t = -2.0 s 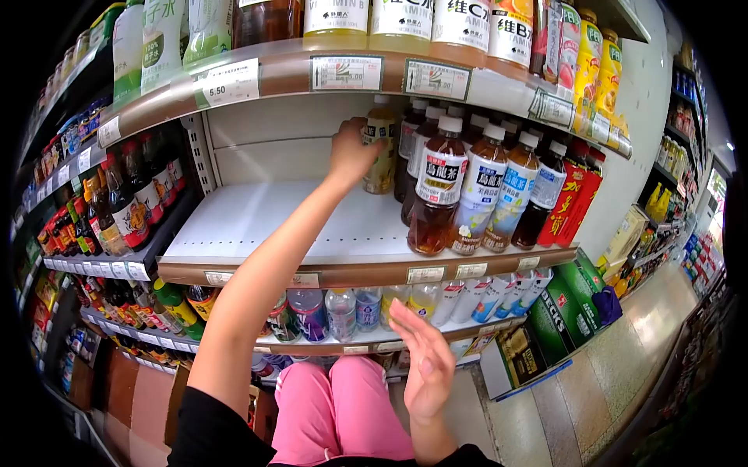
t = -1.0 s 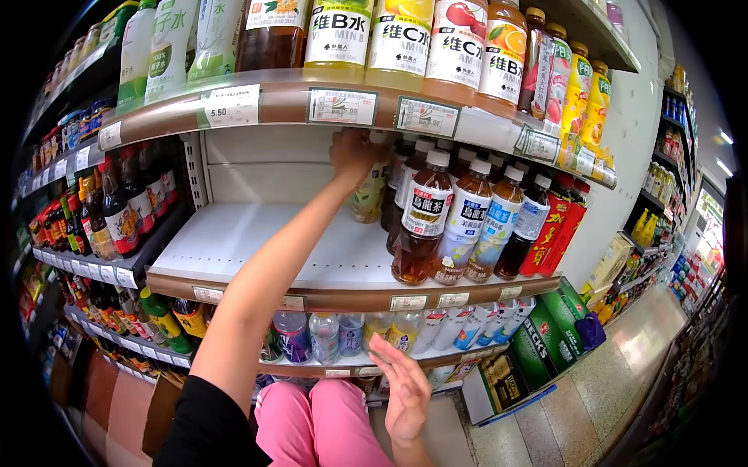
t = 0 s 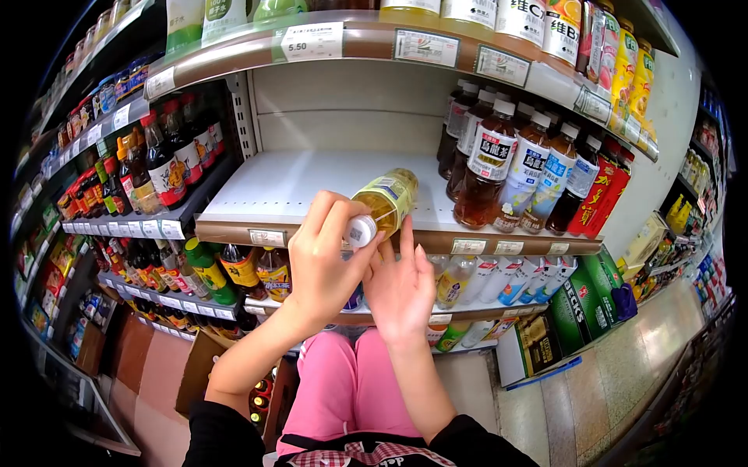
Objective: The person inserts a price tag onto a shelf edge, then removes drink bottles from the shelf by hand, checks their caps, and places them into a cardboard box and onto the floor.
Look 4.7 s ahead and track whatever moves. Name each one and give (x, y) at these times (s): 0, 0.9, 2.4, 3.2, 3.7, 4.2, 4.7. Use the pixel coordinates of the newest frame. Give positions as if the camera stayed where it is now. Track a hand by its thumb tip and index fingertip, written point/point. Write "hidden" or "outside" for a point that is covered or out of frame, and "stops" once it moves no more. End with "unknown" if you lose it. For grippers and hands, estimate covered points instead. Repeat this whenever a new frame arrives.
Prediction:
yellow-green label tea bottle with white cap: (383, 203) (168, 305) (212, 344) (220, 347) (220, 348) (208, 345) (214, 351)
left hand: (375, 232)/(362, 213) (185, 345)/(168, 329) (212, 344)/(203, 340) (214, 357)/(210, 354) (218, 362)/(218, 361) (218, 363)/(218, 363) (214, 360)/(207, 349)
right hand: (425, 247)/(403, 212) (233, 317)/(209, 296) (219, 352)/(210, 334) (221, 348)/(225, 339) (223, 348)/(224, 341) (211, 347)/(209, 338) (215, 352)/(213, 345)

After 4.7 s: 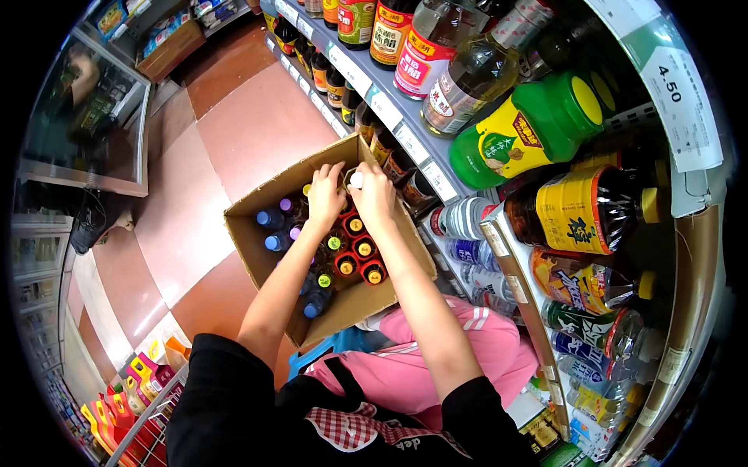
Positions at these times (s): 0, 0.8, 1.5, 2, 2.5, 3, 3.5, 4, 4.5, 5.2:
yellow-green label tea bottle with white cap: (353, 182) (371, 207) stops
left hand: (339, 187)/(342, 165) (359, 187)/(358, 178) (370, 212)/(364, 189) (524, 419)/(550, 398) unknown
right hand: (353, 185)/(360, 174) (374, 230)/(377, 204) (380, 251)/(390, 218) (506, 448)/(539, 429) unknown

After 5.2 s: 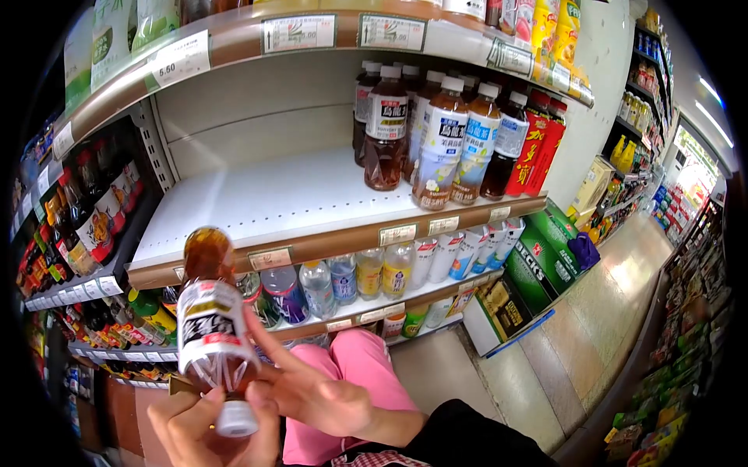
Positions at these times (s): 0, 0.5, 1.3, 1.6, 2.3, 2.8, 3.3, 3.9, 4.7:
dark oolong tea bottle with black-and-white label: (215, 327) (173, 423) (220, 448) (237, 450) (241, 449) (198, 449) (206, 447) (225, 453) (203, 436)
left hand: (242, 391)/(215, 398) (170, 414)/(162, 418) (213, 446)/(208, 451) (233, 447)/(225, 450) (234, 447)/(229, 452) (187, 448)/(184, 452) (217, 446)/(207, 447) (233, 451)/(236, 453) (214, 439)/(222, 438)
right hand: (331, 388)/(242, 319) (205, 418)/(185, 414) (225, 420)/(222, 421) (230, 418)/(227, 419) stops

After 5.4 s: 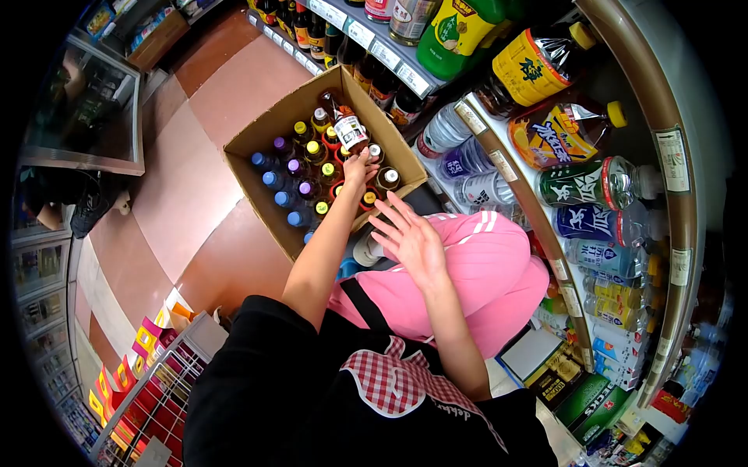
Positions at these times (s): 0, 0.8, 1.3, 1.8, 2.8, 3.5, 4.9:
left hand: (366, 146)/(370, 153) (368, 148)/(372, 152) (545, 225)/(547, 206) (672, 391)/(677, 382) unknown
right hand: (411, 211)/(389, 194) (420, 211)/(395, 190) (589, 289)/(582, 236) (650, 426)/(674, 395) (635, 448)/(658, 414) (676, 406)/(699, 364) (490, 384)/(528, 188)

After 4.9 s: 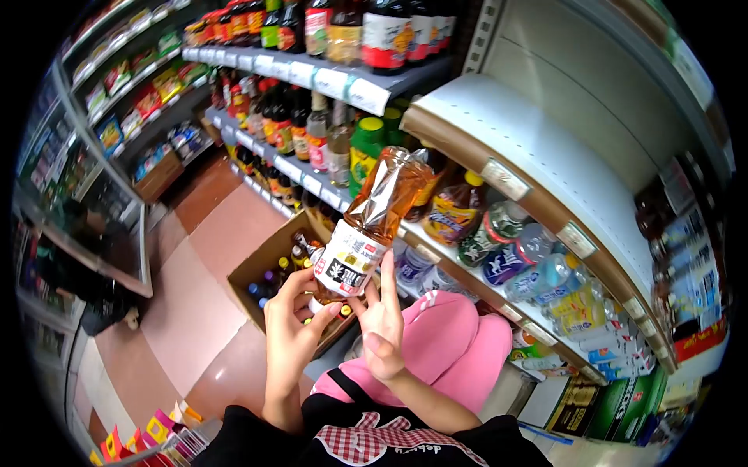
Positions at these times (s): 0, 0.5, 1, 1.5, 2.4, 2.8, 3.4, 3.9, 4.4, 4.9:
dark oolong tea bottle with black-and-white label: (362, 233) (316, 273) (300, 275) stops
dark oolong tea bottle with black-and-white label: (667, 194) (667, 194) (667, 194) (667, 194) (667, 194) (667, 194) (667, 194) (666, 199) (662, 197) (675, 227)
left hand: (339, 307)/(320, 272) (313, 303)/(314, 306) (309, 294)/(311, 296) (320, 282)/(313, 288) (330, 283)/(323, 281) (368, 279)/(369, 266) (624, 341)/(634, 330) (685, 210)/(677, 176) (687, 204)/(678, 172) (699, 239)/(699, 218)
right hand: (366, 335)/(387, 251) (317, 315)/(326, 272) (334, 315)/(338, 279) (337, 316)/(340, 282) (342, 314)/(349, 280) (396, 307)/(401, 276) (625, 369)/(641, 340) (648, 396)/(658, 371) (644, 391)/(654, 364) (632, 384)/(649, 358)

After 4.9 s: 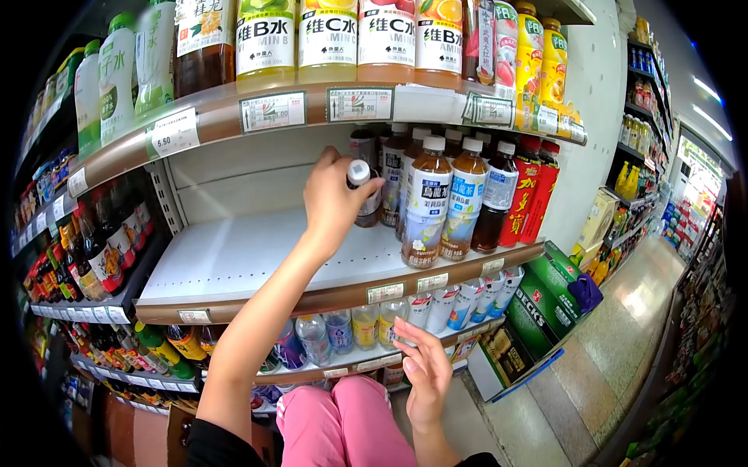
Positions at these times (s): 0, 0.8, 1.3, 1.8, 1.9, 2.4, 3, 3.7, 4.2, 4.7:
dark oolong tea bottle with black-and-white label: (366, 196) (372, 277) (416, 359) (464, 405) (465, 413) (444, 431) (430, 410) (425, 406) stops
left hand: (376, 182)/(357, 172) (376, 306)/(362, 300) (404, 408)/(391, 406) (462, 392)/(457, 381) (462, 400)/(456, 389) (446, 425)/(443, 413) (421, 404)/(416, 402) (420, 400)/(415, 395) (427, 377)/(433, 375) (430, 374)/(444, 368)
right hand: (404, 362)/(406, 325) (418, 312)/(383, 285) (407, 433)/(428, 344) (446, 413)/(467, 387) (451, 411)/(468, 394) (441, 425)/(451, 420) (427, 413)/(434, 407) (424, 411)/(430, 401) (448, 375)/(450, 359) (436, 215)/(444, 189)

